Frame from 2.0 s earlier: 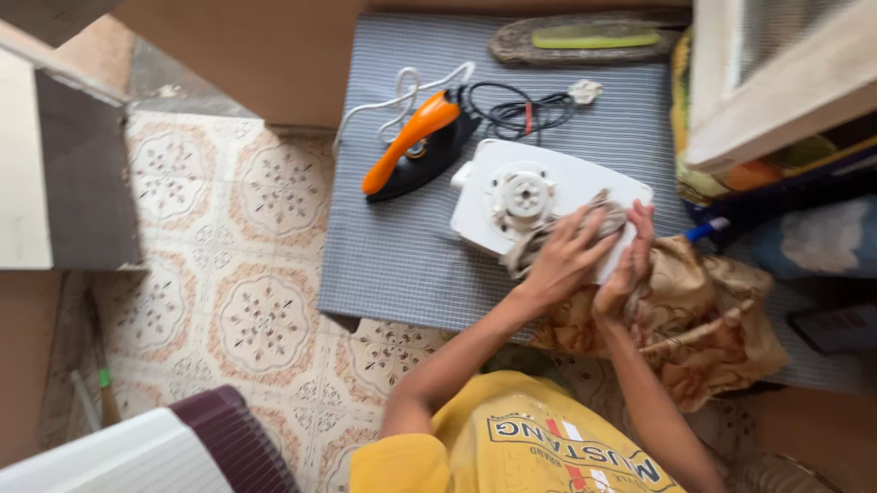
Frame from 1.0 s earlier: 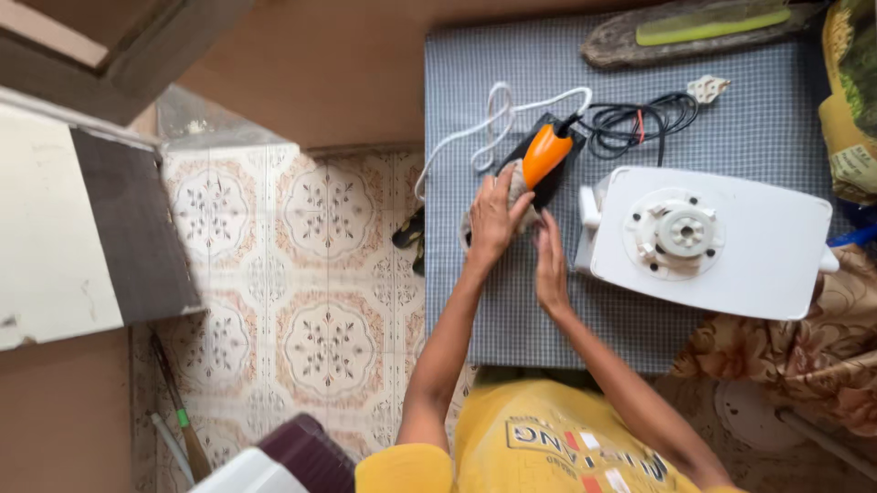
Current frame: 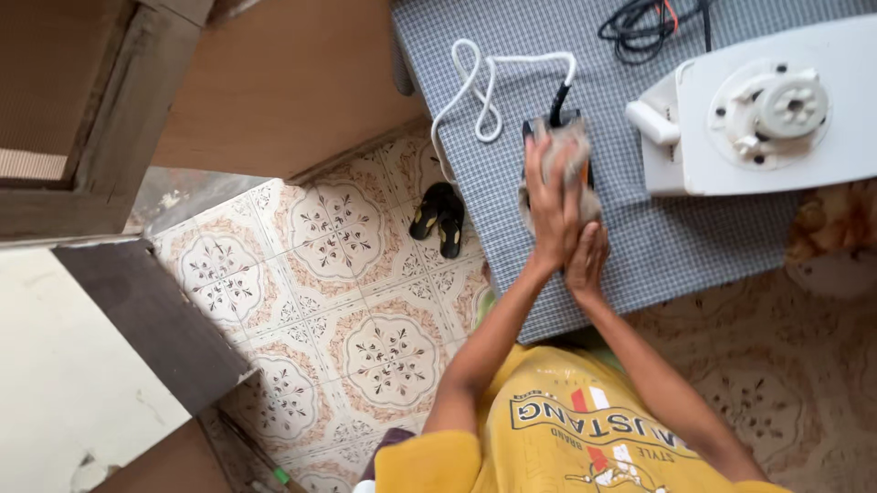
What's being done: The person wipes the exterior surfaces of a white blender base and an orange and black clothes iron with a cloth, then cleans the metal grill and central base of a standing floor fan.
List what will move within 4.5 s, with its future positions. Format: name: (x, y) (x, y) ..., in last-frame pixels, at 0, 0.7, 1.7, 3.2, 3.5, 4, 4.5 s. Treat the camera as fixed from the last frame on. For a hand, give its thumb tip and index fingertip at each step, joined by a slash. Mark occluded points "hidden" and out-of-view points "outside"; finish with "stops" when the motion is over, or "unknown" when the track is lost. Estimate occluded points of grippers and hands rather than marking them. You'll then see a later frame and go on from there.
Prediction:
orange and black clothes iron: (565, 178) (570, 191) (574, 184) (574, 188) (572, 185) (567, 192) (587, 215)
beige cloth: (559, 171) (526, 160) (601, 143) (613, 213) (609, 200) (597, 261) (696, 254)
left hand: (572, 175)/(566, 146) (543, 173)/(538, 143) (592, 186)/(550, 156) (595, 192)/(558, 157) (597, 189)/(591, 155) (550, 226)/(580, 221) (567, 183)/(562, 178)
right hand: (576, 237)/(588, 210) (593, 222)/(585, 197) (591, 171)/(605, 134) (593, 240)/(601, 212) (592, 230)/(598, 203) (604, 270)/(609, 251) (696, 300)/(728, 282)

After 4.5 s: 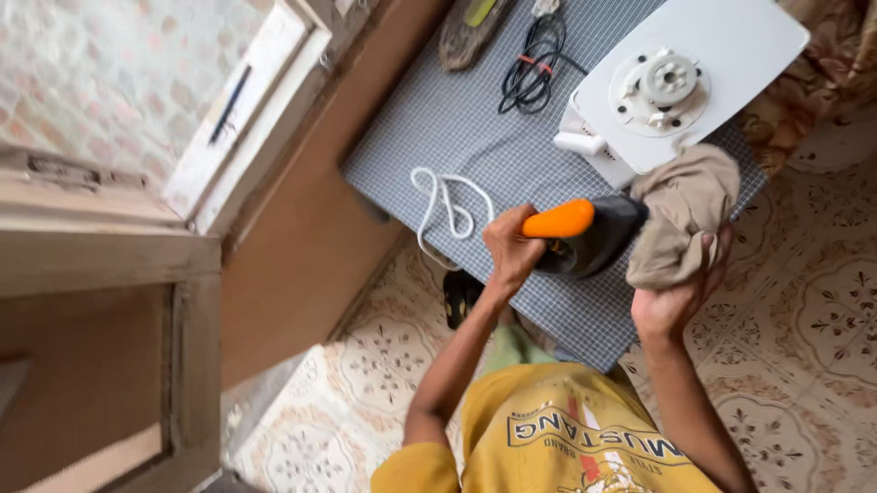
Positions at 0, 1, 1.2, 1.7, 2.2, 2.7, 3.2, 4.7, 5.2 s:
orange and black clothes iron: (575, 236) (545, 207) (558, 202) (589, 223) (600, 229) (620, 247) (625, 232) (591, 249) (582, 247)
beige cloth: (682, 212) (623, 230) (619, 202) (689, 156) (717, 159) (700, 179) (690, 143) (705, 284) (653, 235)
left hand: (544, 220)/(537, 219) (531, 201)/(529, 209) (539, 200)/(538, 205) (576, 211)/(573, 196) (594, 234)/(581, 224) (584, 246)/(592, 223) (588, 229)/(593, 212) (621, 254)/(629, 242) (460, 259)/(435, 225)
right hand: (710, 249)/(726, 218) (607, 250)/(607, 219) (602, 240)/(609, 204) (642, 208)/(631, 173) (646, 219)/(650, 187) (718, 256)/(725, 204) (722, 215)/(704, 159) (711, 297)/(723, 279) (627, 263)/(640, 243)

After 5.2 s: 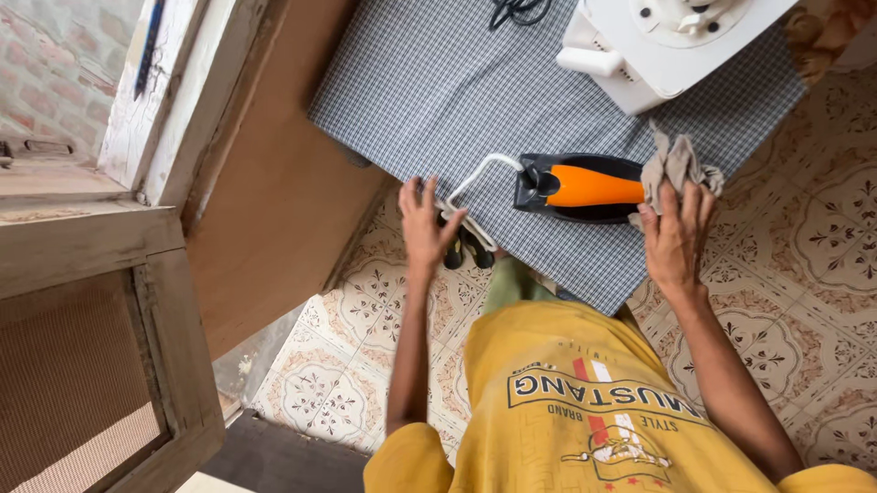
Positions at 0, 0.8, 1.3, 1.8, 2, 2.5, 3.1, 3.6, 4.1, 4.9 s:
orange and black clothes iron: (592, 188) (589, 185) (562, 169) (562, 163) (561, 163) (563, 165) (553, 163) (558, 164) (554, 160) (543, 172)
beige cloth: (674, 170) (634, 168) (603, 159) (612, 150) (613, 145) (609, 138) (591, 133) (596, 136) (615, 146) (568, 163)
left hand: (456, 210)/(426, 174) (554, 47)/(594, 6) (409, 131)/(378, 105) (459, 202)/(448, 189) (463, 198)/(452, 185) (444, 189)/(441, 189) (278, 159)/(296, 169) unknown
right hand: (643, 203)/(658, 180) (595, 207)/(614, 161) (574, 191)/(597, 153) (587, 188)/(624, 161) (583, 184)/(613, 153) (590, 181)/(601, 152) (576, 171)/(580, 142) (576, 173)/(572, 147) (594, 173)/(595, 138) (589, 187)/(599, 151)

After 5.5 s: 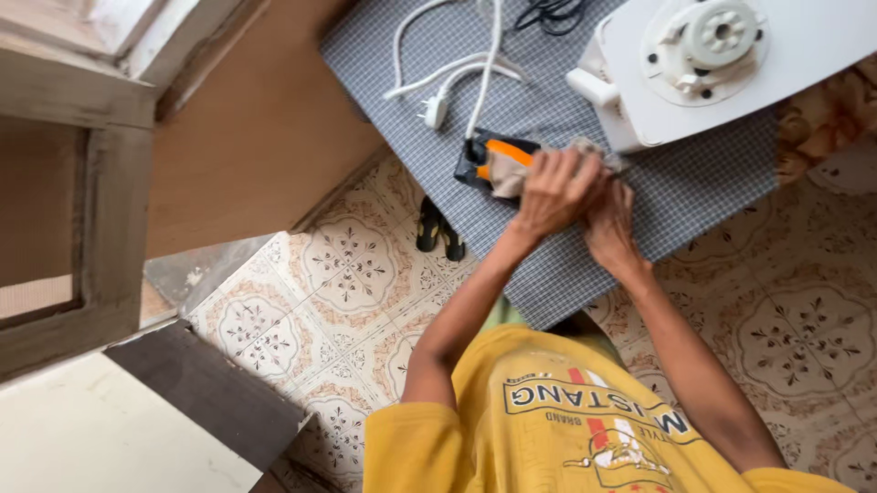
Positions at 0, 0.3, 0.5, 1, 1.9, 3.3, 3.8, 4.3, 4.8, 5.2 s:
orange and black clothes iron: (523, 167) (521, 171) (524, 179) (521, 179) (529, 172) (530, 182) (528, 176) (527, 193) (526, 184) (522, 182)
beige cloth: (541, 168) (537, 160) (529, 173) (471, 188) (486, 194) (592, 157) (584, 199) (579, 199) (572, 175) (563, 159)
left hand: (597, 167)/(587, 154) (561, 178)/(559, 169) (527, 208)/(519, 196) (504, 202)/(473, 194) (525, 200)/(493, 187) (545, 187)/(493, 185) (530, 186)/(508, 169) (537, 190)/(529, 202) (537, 185)/(514, 179) (531, 184)/(515, 181)
right hand: (575, 204)/(588, 173) (583, 199)/(586, 173) (575, 193)/(570, 161) (528, 201)/(522, 147) (529, 196)/(529, 140) (599, 190)/(592, 185) (586, 218)/(575, 186) (582, 210)/(575, 182) (565, 189)/(554, 174) (548, 173)/(547, 158)

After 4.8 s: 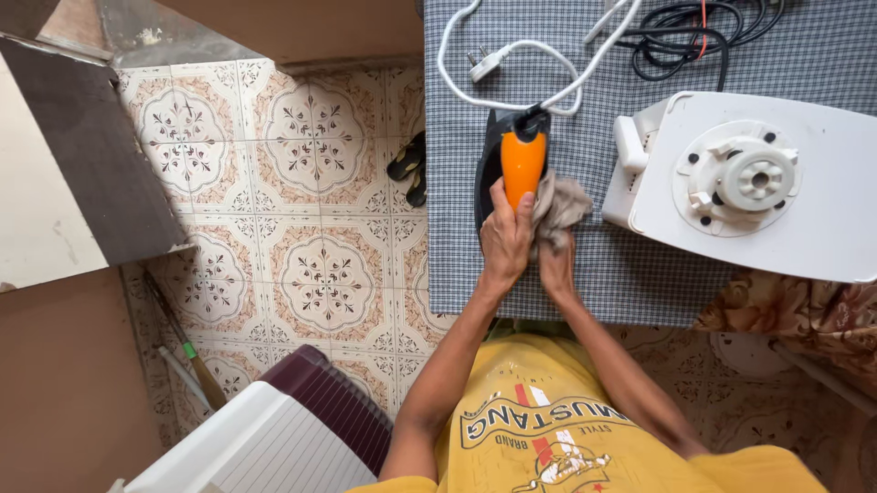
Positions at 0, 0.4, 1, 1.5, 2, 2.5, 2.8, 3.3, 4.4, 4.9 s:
orange and black clothes iron: (518, 185) (516, 180) (517, 177) (510, 178) (509, 179) (513, 165) (510, 167) (514, 180) (504, 231) (555, 119)
beige cloth: (559, 207) (563, 187) (575, 126) (557, 192) (525, 192) (519, 194) (524, 224) (515, 261) (542, 323) (537, 255)
left hand: (526, 193)/(512, 173) (522, 188)/(512, 175) (525, 186)/(514, 173) (519, 185)/(509, 176) (495, 187)/(493, 144) (502, 178)/(501, 136) (497, 173)/(496, 130) (478, 175)/(503, 138) (486, 191)/(499, 184) (513, 140)/(511, 139)
right hand: (545, 214)/(546, 195) (543, 190)/(552, 177) (559, 152)/(582, 137) (534, 214)/(538, 199) (497, 217)/(519, 186) (488, 204)/(506, 177) (500, 217)/(524, 187) (500, 269)/(500, 243) (541, 322)/(536, 303) (524, 255)/(553, 240)

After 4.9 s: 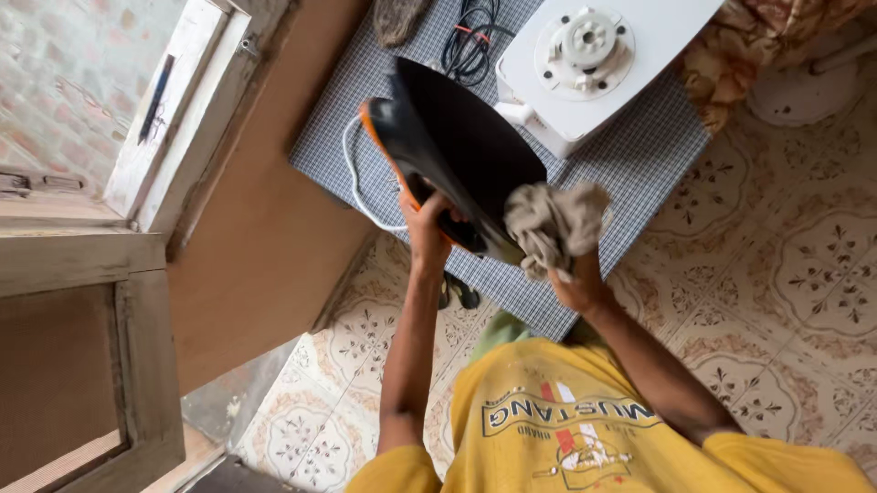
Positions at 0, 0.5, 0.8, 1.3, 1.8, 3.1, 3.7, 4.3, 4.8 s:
orange and black clothes iron: (455, 157) (445, 169) (419, 169) (418, 174) (429, 175) (526, 213) (527, 211) (523, 206) (526, 200)
beige cloth: (552, 226) (567, 145) (543, 165) (545, 174) (555, 162) (668, 227) (561, 224) (542, 253) (532, 258)
left hand: (451, 192)/(450, 193) (443, 201)/(436, 193) (428, 197)/(428, 178) (424, 205)/(415, 186) (430, 204)/(425, 200) (510, 218)/(502, 203) (522, 226)/(525, 196) (517, 214)/(516, 194) (517, 211)/(513, 193)
right hand: (546, 235)/(549, 208) (550, 187)/(566, 151) (530, 193)/(535, 158) (532, 206)/(534, 180) (542, 172)/(538, 167) (674, 236)/(641, 234) (528, 240)/(557, 223) (509, 257)/(511, 231) (513, 269)/(513, 248)

